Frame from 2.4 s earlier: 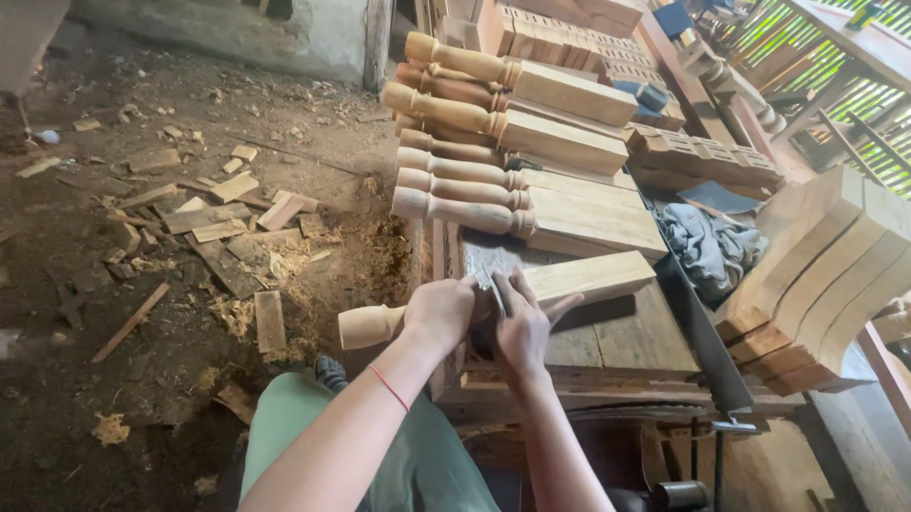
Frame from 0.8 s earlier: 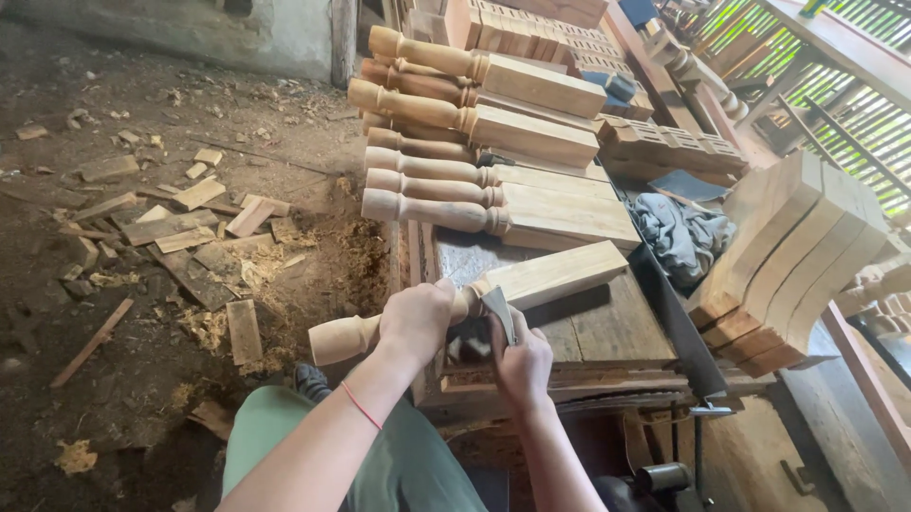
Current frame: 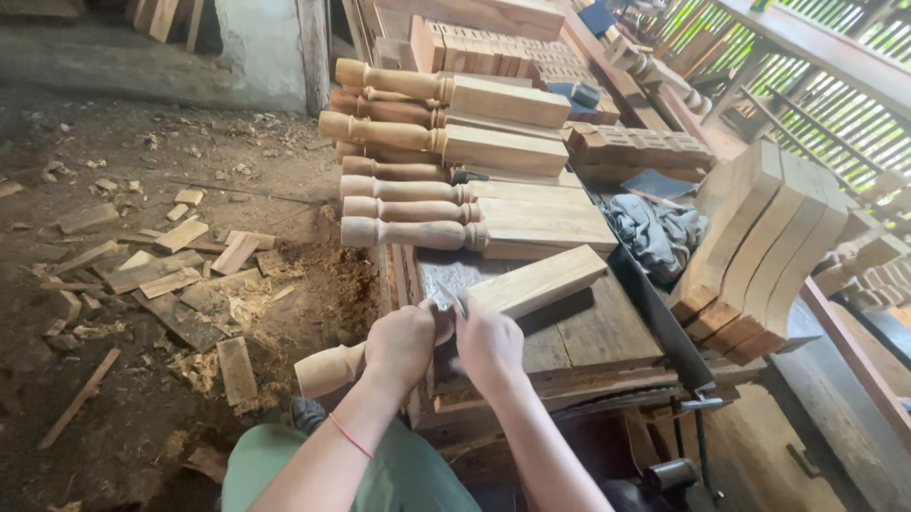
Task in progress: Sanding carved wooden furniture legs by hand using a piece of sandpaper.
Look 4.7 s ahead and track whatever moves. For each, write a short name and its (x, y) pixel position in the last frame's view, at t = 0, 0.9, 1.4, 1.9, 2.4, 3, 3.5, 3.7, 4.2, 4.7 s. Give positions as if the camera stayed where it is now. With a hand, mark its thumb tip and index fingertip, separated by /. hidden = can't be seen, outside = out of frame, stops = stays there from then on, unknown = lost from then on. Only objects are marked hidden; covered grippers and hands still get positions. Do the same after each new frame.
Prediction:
carved wooden furniture leg: (458, 316) (455, 312) (458, 311) (456, 310) (457, 309) (453, 318) (466, 323) (468, 327) (467, 339) (469, 337)
folded grey sandpaper: (461, 306) (463, 308) (466, 327) (506, 340) (455, 303) (481, 335) (496, 357) (496, 342) (492, 363) (489, 345)
left hand: (418, 324)/(421, 319) (421, 324)/(422, 321) (419, 327)/(416, 323) (414, 330)/(410, 319) (421, 325)/(412, 318) (425, 351)/(419, 326) (415, 337)/(414, 335) (418, 341)/(410, 338) (421, 364)/(432, 354) (424, 365)/(425, 345)
right hand: (453, 312)/(465, 323) (455, 313)/(475, 337) (465, 333)/(467, 318) (492, 348)/(490, 339) (443, 305)/(455, 300) (458, 352)/(470, 368) (487, 361)/(489, 346) (489, 346)/(492, 329) (483, 366)/(484, 345) (468, 339)/(483, 346)

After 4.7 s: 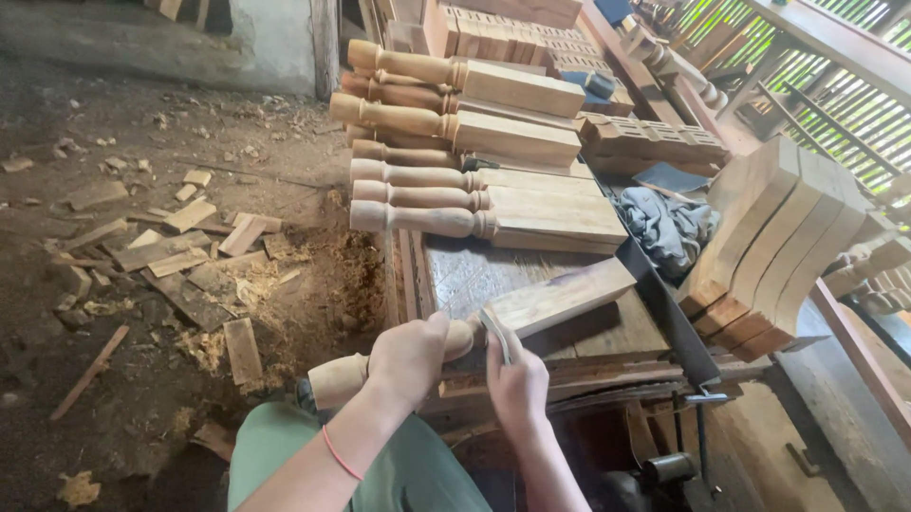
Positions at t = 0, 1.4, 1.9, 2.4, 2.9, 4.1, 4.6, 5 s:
folded grey sandpaper: (497, 336) (491, 344) (496, 355) (566, 347) (540, 357) (476, 349) (483, 342) (483, 337)
left hand: (430, 353)/(432, 334) (431, 345)/(429, 339) (432, 345)/(428, 340) (434, 348)/(447, 314) (480, 340)/(491, 318) (442, 345)/(429, 334) (456, 356)/(430, 332) (459, 350)/(428, 332)
right hand: (476, 329)/(490, 336) (480, 353)/(480, 337) (487, 354)/(482, 336) (556, 350)/(541, 349) (528, 357)/(533, 333) (497, 364)/(478, 327) (499, 352)/(482, 316) (487, 347)/(488, 316)

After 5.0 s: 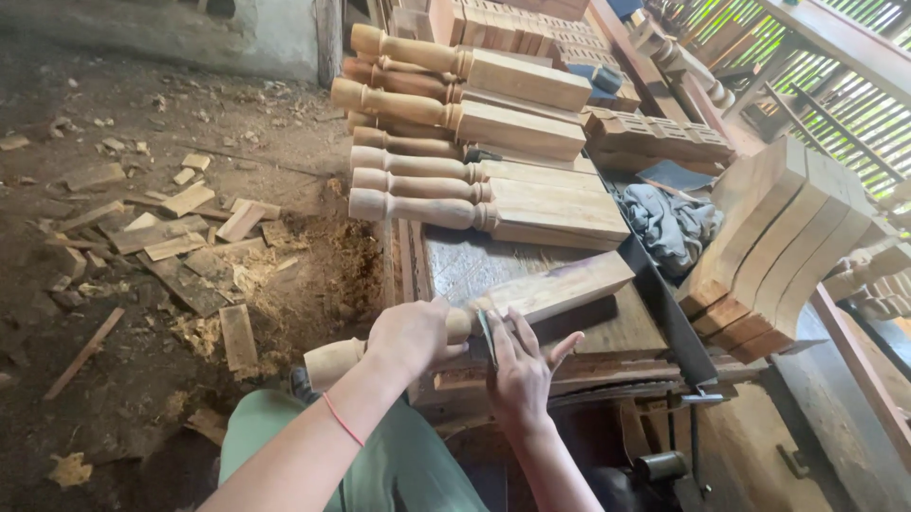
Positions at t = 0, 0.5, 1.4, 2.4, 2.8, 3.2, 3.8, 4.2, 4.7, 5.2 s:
carved wooden furniture leg: (473, 316) (471, 322) (473, 322) (476, 323) (476, 319) (478, 327) (488, 332) (495, 331) (513, 339) (517, 339)
folded grey sandpaper: (485, 336) (485, 340) (477, 318) (518, 410) (506, 435) (509, 425) (474, 341) (477, 341) (430, 394) (494, 364)
left hand: (461, 348)/(430, 329) (458, 355)/(428, 333) (447, 354)/(435, 332) (462, 339)/(486, 310) (389, 339)/(409, 292) (354, 382)/(337, 350) (400, 432)/(383, 380) (403, 442)/(386, 386) (412, 454)/(410, 383) (416, 428)/(427, 374)
right hand: (490, 345)/(491, 314) (484, 341)/(488, 312) (486, 319)/(482, 296) (511, 430)/(507, 387) (498, 437)/(498, 412) (501, 436)/(503, 401) (473, 357)/(463, 341) (480, 353)/(469, 341) (459, 390)/(443, 378) (502, 365)/(494, 354)

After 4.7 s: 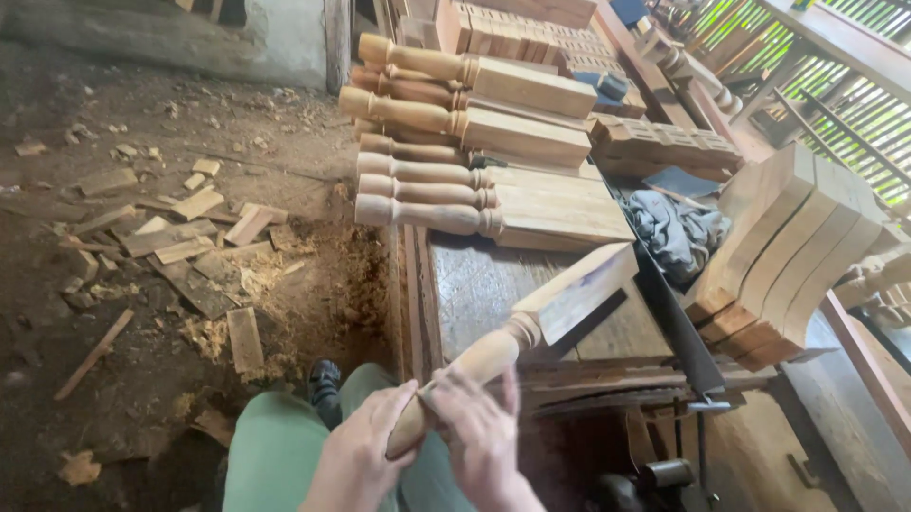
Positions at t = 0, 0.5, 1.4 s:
folded grey sandpaper: (430, 397) (494, 367) (453, 388)
left hand: (412, 456)/(409, 385) (415, 431)/(426, 377) (427, 433)/(419, 374)
right hand: (458, 393)/(443, 380) (502, 368)/(493, 356) (453, 391)/(453, 369)

